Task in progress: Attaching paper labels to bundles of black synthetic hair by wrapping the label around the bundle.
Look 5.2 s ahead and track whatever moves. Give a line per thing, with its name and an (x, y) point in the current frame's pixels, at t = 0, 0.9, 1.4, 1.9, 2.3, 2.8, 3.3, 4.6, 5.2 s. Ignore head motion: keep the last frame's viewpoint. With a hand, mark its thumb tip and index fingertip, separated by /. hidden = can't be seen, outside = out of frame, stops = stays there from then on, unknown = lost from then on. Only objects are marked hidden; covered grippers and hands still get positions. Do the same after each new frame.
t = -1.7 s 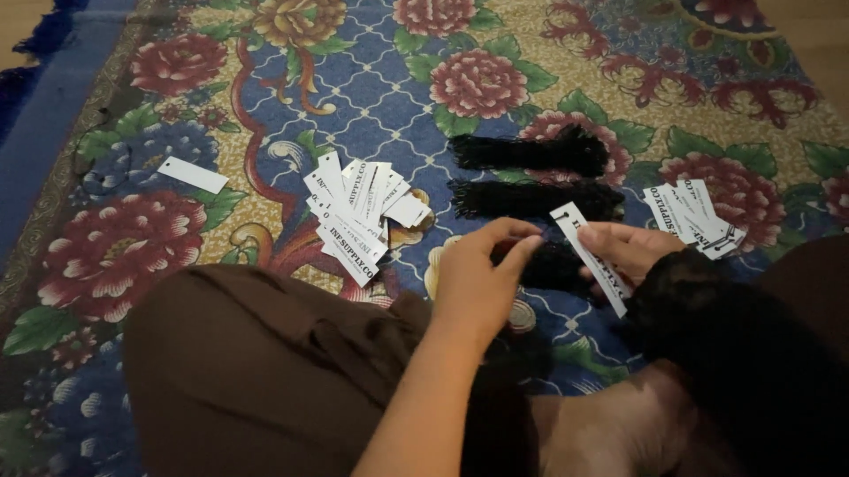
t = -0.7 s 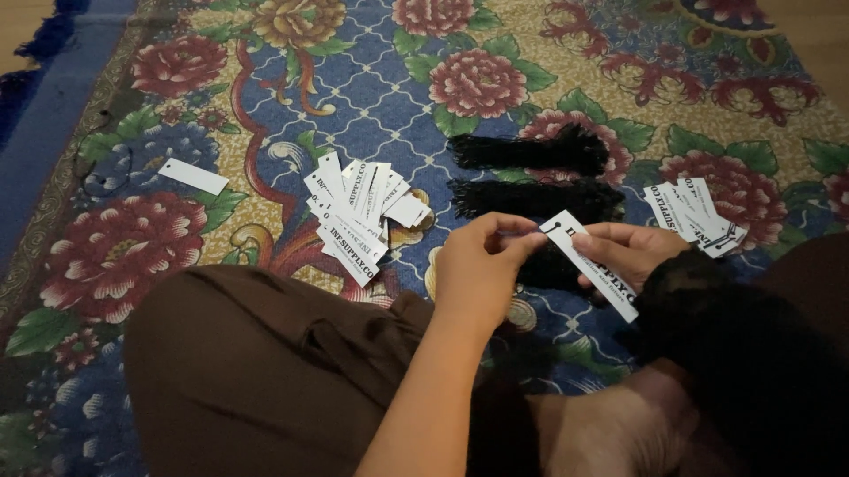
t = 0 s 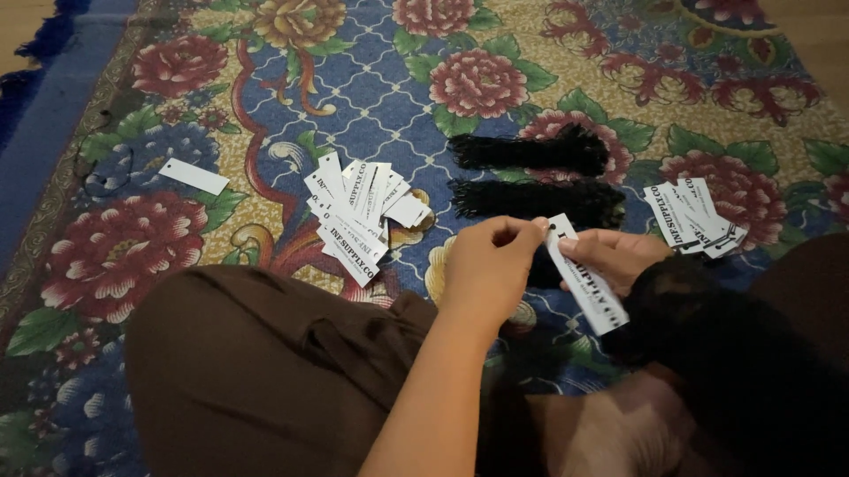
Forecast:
white printed paper tag with black string: (585, 273) (593, 282) (567, 300) (553, 274) (560, 229) (582, 234) (593, 289) (579, 307) (561, 224)
left hand: (533, 229)/(541, 242) (549, 231)/(557, 242) (531, 257)/(531, 266) (514, 265)/(516, 274) (513, 246)/(512, 252) (520, 239)/(525, 243) (542, 266)/(541, 260) (532, 287)/(523, 285) (527, 250)/(519, 255)
right hand: (571, 243)/(568, 249) (581, 228)/(561, 252) (585, 244)/(581, 220) (568, 245)/(569, 228) (548, 257)/(548, 254) (551, 268)/(550, 265) (600, 240)/(596, 216) (558, 257)/(565, 225) (549, 261)/(561, 242)

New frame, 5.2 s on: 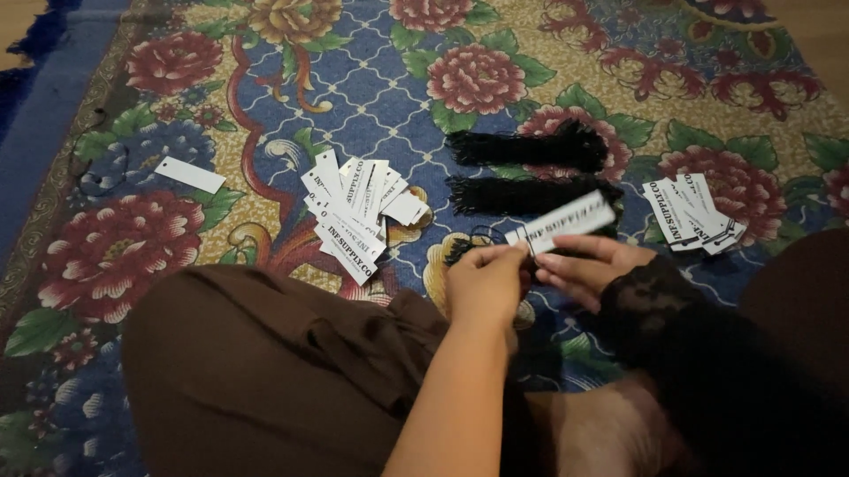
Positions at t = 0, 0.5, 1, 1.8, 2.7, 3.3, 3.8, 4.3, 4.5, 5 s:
white printed paper tag with black string: (561, 223) (600, 229) (603, 315) (600, 313) (577, 324) (570, 299) (578, 303) stops
left hand: (527, 249)/(519, 254) (544, 241)/(533, 236) (545, 279)/(545, 263) (551, 287)/(547, 282) (531, 296)/(530, 288) (528, 257)/(519, 260) (539, 250)/(538, 259) (528, 262)/(530, 243) (529, 268)/(530, 263) (559, 262)/(547, 262)
right hand: (549, 260)/(561, 240) (584, 242)/(575, 242) (580, 263)/(574, 240) (570, 269)/(567, 244) (550, 281)/(558, 257) (557, 264)/(554, 229) (562, 265)/(571, 223) (562, 269)/(571, 236) (564, 268)/(576, 236) (566, 264)/(577, 231)

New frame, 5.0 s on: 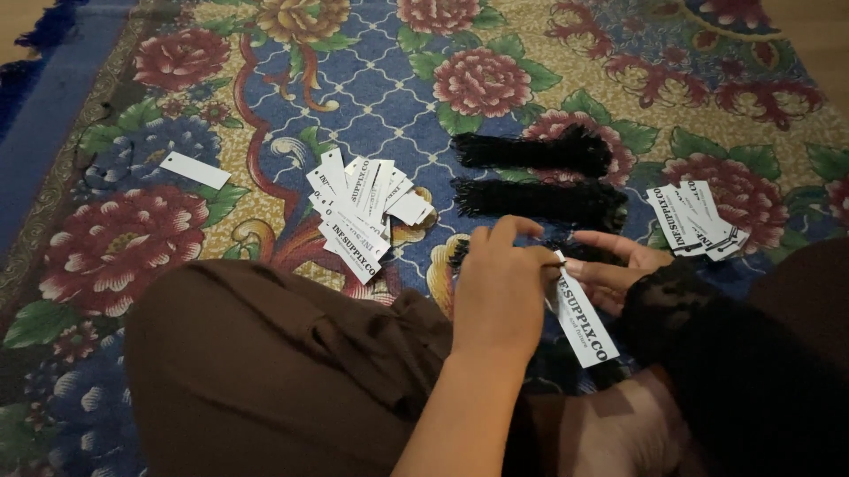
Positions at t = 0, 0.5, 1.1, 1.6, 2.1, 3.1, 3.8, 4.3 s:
white printed paper tag with black string: (578, 310) (582, 311) (582, 307) (591, 310) (593, 306) (586, 275) (574, 256) (619, 218)
left hand: (565, 267)/(553, 266) (540, 255)/(541, 254) (553, 270)/(534, 266) (548, 264)/(552, 258) (553, 260)/(548, 265) (495, 240)/(521, 247) (521, 251)/(533, 250) (573, 246)/(576, 248)
right hand: (570, 268)/(581, 236) (568, 267)/(580, 238) (569, 268)/(575, 238) (576, 263)/(587, 235) (565, 275)/(572, 225) (588, 264)/(577, 241) (609, 257)/(600, 232) (616, 246)/(613, 255)

